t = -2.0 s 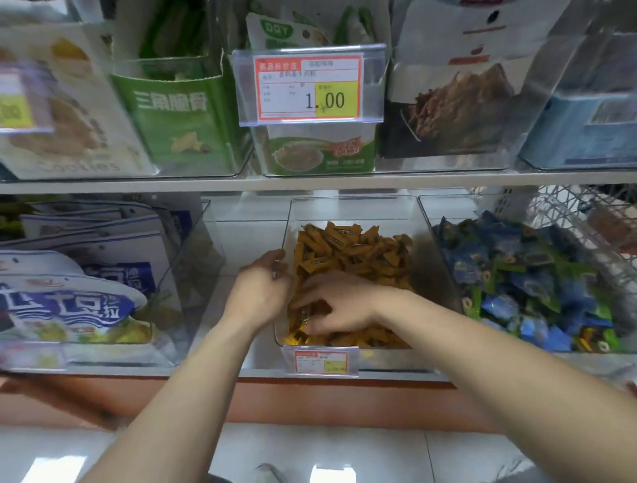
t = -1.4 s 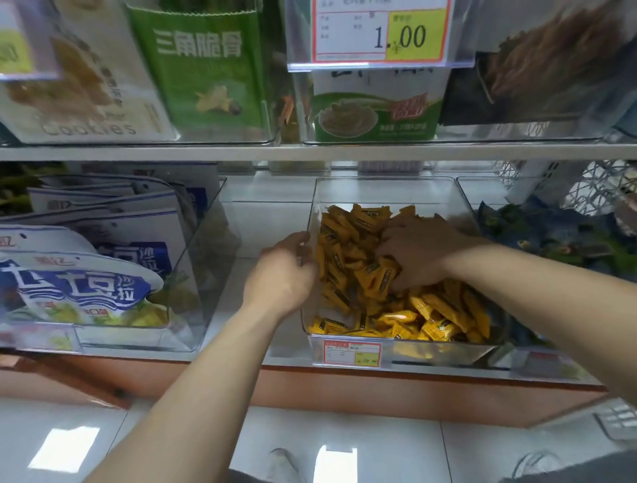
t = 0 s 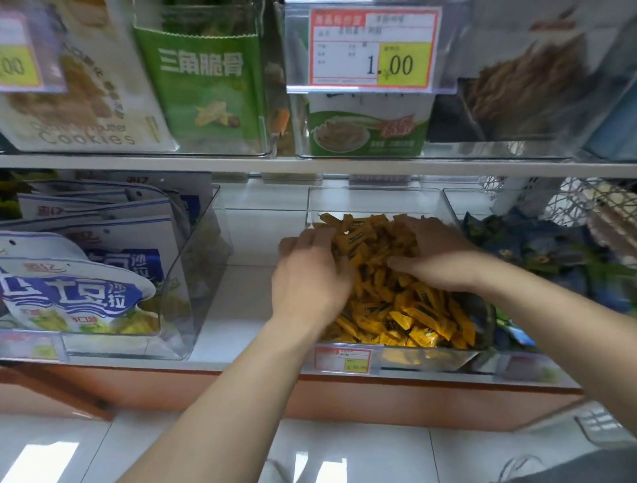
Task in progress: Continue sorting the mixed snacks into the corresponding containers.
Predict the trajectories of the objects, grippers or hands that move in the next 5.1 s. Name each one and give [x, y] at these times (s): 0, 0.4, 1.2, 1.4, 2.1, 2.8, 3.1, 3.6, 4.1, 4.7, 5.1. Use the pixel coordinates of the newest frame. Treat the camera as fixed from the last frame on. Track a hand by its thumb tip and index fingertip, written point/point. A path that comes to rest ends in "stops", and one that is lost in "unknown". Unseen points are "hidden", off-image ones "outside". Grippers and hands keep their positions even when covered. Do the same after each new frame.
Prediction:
pile of yellow wrapped snacks: [388, 279] [382, 270] [375, 282] [377, 280] [385, 276] [394, 273] [394, 273] [387, 269] [399, 278] [381, 275] [373, 270]
blue and green candy packet: hidden hidden hidden hidden [393, 298] [397, 294] [450, 256] [515, 235] hidden hidden hidden
left hand: [340, 258]/[331, 228] [374, 280]/[351, 281] [370, 252]/[373, 273] [358, 239]/[373, 257] [367, 265]/[353, 251] [372, 300]/[371, 276] [384, 278]/[380, 272] [463, 321]/[446, 269] [392, 287]/[382, 275] [371, 262]/[349, 239] [377, 262]/[339, 258]
right hand: [382, 260]/[396, 219] [401, 293]/[419, 266] [387, 251]/[378, 256] [389, 237]/[370, 255] [402, 258]/[401, 254] [386, 304]/[383, 287] [457, 240]/[453, 236] [507, 234]/[504, 214] [470, 272]/[458, 228] [391, 264]/[401, 241] [384, 262]/[395, 268]

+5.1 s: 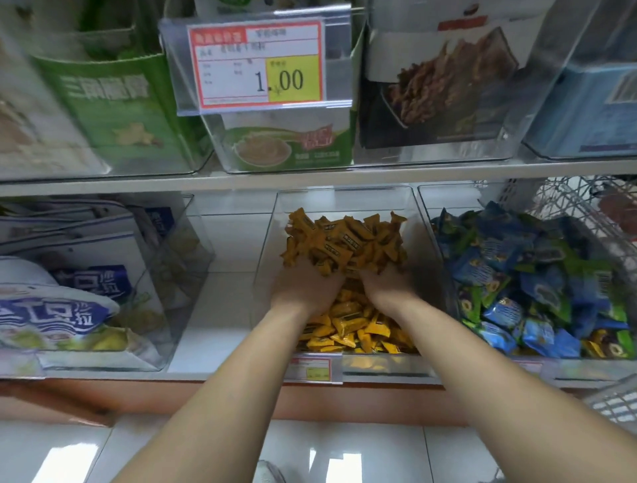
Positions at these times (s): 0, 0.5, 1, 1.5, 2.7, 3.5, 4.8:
pile of yellow wrapped snacks: [346, 274] [345, 284] [349, 277] [343, 275] [346, 287] [345, 276] [345, 276]
blue and green candy packet: hidden hidden hidden hidden [348, 270] [347, 316] hidden
left hand: [348, 266]/[315, 262] [342, 252]/[343, 262] [317, 219]/[347, 233] [347, 291]/[323, 286] [324, 251]/[347, 265] [338, 302]/[327, 268] [531, 301]/[532, 267]
right hand: [358, 265]/[374, 269] [364, 245]/[349, 263] [358, 214]/[345, 226] [352, 306]/[371, 291] [362, 252]/[346, 269] [358, 302]/[344, 288] [578, 254]/[570, 235]

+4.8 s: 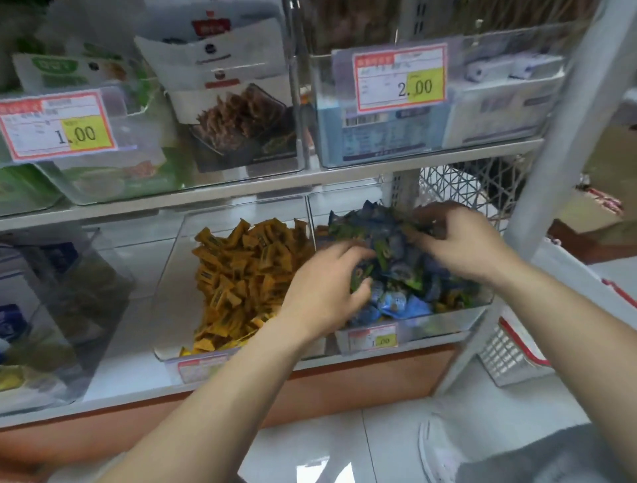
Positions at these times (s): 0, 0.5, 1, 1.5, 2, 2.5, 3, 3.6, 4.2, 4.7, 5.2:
yellow wrapped snack: hidden [437, 308] [446, 307] [426, 269] [395, 286] [394, 289] [393, 290] [398, 266] hidden hidden hidden
yellow wrapped snack: hidden hidden hidden hidden hidden [423, 327] [449, 302] [421, 281] hidden hidden hidden
left hand: [371, 277]/[373, 250] [427, 303]/[404, 294] [401, 290]/[410, 297] [440, 281]/[436, 263] [401, 290]/[394, 280] [401, 292]/[395, 279] [401, 293]/[398, 273] [407, 266]/[401, 253] [303, 294]/[289, 266] [413, 335]/[412, 304] [411, 333]/[397, 305]
right hand: [410, 235]/[408, 221] [444, 300]/[442, 311] [443, 319]/[431, 313] [436, 266]/[438, 260] [433, 347]/[447, 318] [432, 338]/[431, 307] [443, 323]/[422, 275] [427, 259]/[427, 257] [422, 298]/[424, 303] [435, 345]/[410, 314] [422, 346]/[402, 302]

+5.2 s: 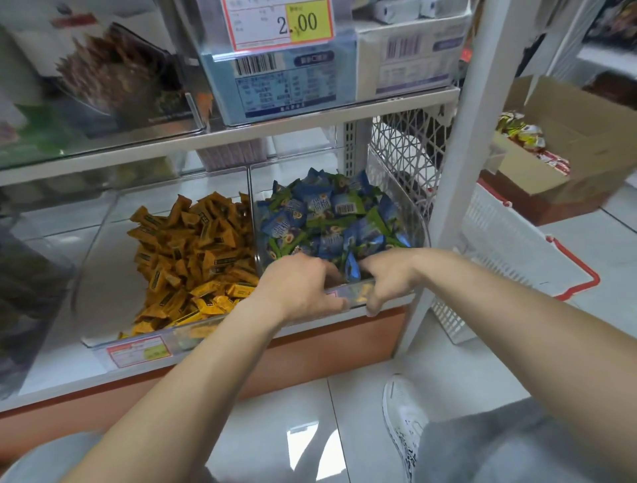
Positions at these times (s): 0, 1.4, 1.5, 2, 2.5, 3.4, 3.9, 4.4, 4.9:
small bunch of yellow wrapped snacks: [364, 292] [371, 261] [369, 253] [366, 243] [379, 218] [355, 201] [233, 217] hidden hidden
yellow wrapped snack: hidden hidden hidden [341, 276] [346, 254] [304, 203] [174, 226] hidden hidden
left hand: [350, 299]/[340, 273] [361, 306]/[348, 262] [360, 306]/[350, 267] [356, 311]/[349, 267] [357, 267]/[341, 260] [325, 188]/[312, 193] [202, 221]/[187, 208] [292, 252]/[294, 239] [326, 246]/[326, 229]
right hand: [364, 311]/[349, 270] [363, 272]/[354, 262] [360, 259]/[356, 251] [357, 244]/[351, 234] [365, 220]/[367, 213] [337, 182]/[343, 198] [220, 226]/[226, 214] [340, 236]/[337, 239] [357, 247]/[361, 246]

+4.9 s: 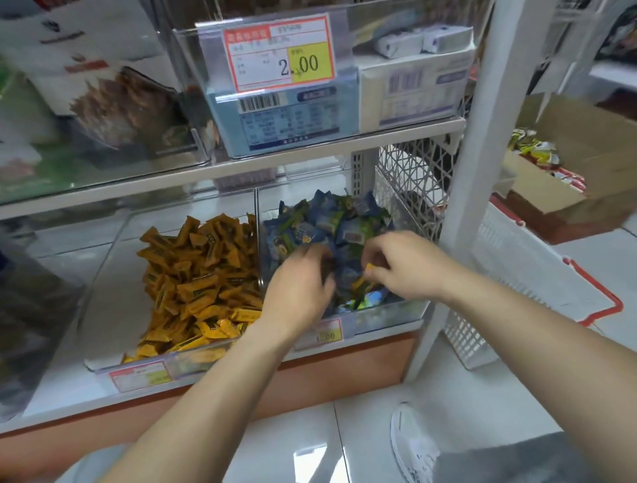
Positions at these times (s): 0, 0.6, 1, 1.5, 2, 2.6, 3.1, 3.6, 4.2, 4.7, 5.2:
yellow wrapped snack: [364, 278] [377, 269] [372, 261] [343, 249] [276, 249] hidden hidden hidden hidden hidden hidden
yellow wrapped snack: hidden hidden hidden [325, 276] [288, 281] hidden hidden hidden hidden hidden hidden
yellow wrapped snack: hidden hidden hidden hidden hidden hidden [335, 240] [279, 243] [279, 244] [285, 242] [270, 247]
yellow wrapped snack: hidden hidden hidden hidden hidden hidden hidden hidden hidden [340, 227] [271, 224]
left hand: [332, 271]/[332, 253] [343, 284]/[335, 253] [330, 279]/[334, 273] [318, 231]/[318, 237] [296, 251]/[289, 233] [264, 253]/[261, 237] [317, 251]/[307, 214] [289, 252]/[279, 239] [289, 251]/[281, 237] [292, 243]/[284, 237] [274, 231]/[281, 229]
right hand: [363, 273]/[367, 271] [373, 260]/[378, 258] [370, 248]/[368, 247] [338, 232]/[337, 224] [312, 218]/[312, 221] [334, 258]/[339, 246] [337, 238]/[333, 223] [352, 241]/[342, 239] [341, 244]/[343, 247] [344, 222]/[341, 220] [286, 220]/[278, 220]

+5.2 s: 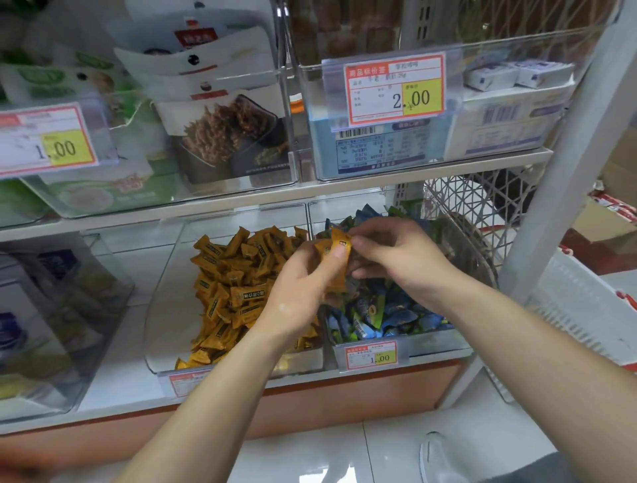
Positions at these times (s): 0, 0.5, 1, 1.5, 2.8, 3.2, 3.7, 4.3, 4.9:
handful of yellow wrapped snacks: hidden hidden hidden [361, 275] [352, 265] [358, 250] [361, 242] [266, 253] hidden
left hand: [344, 250]/[346, 247] [294, 268]/[276, 238] [326, 284]/[318, 251] [325, 284]/[318, 251] [325, 286]/[314, 251] [328, 287]/[316, 254] [375, 265]/[347, 217] [282, 251]/[267, 230] [291, 268]/[285, 245]
right hand: [352, 239]/[345, 239] [327, 288]/[320, 261] [369, 271]/[361, 256] [369, 286]/[379, 282] [343, 281]/[336, 261] [354, 257]/[347, 231] [367, 233]/[368, 213] [276, 233]/[282, 230] [359, 239]/[357, 236]

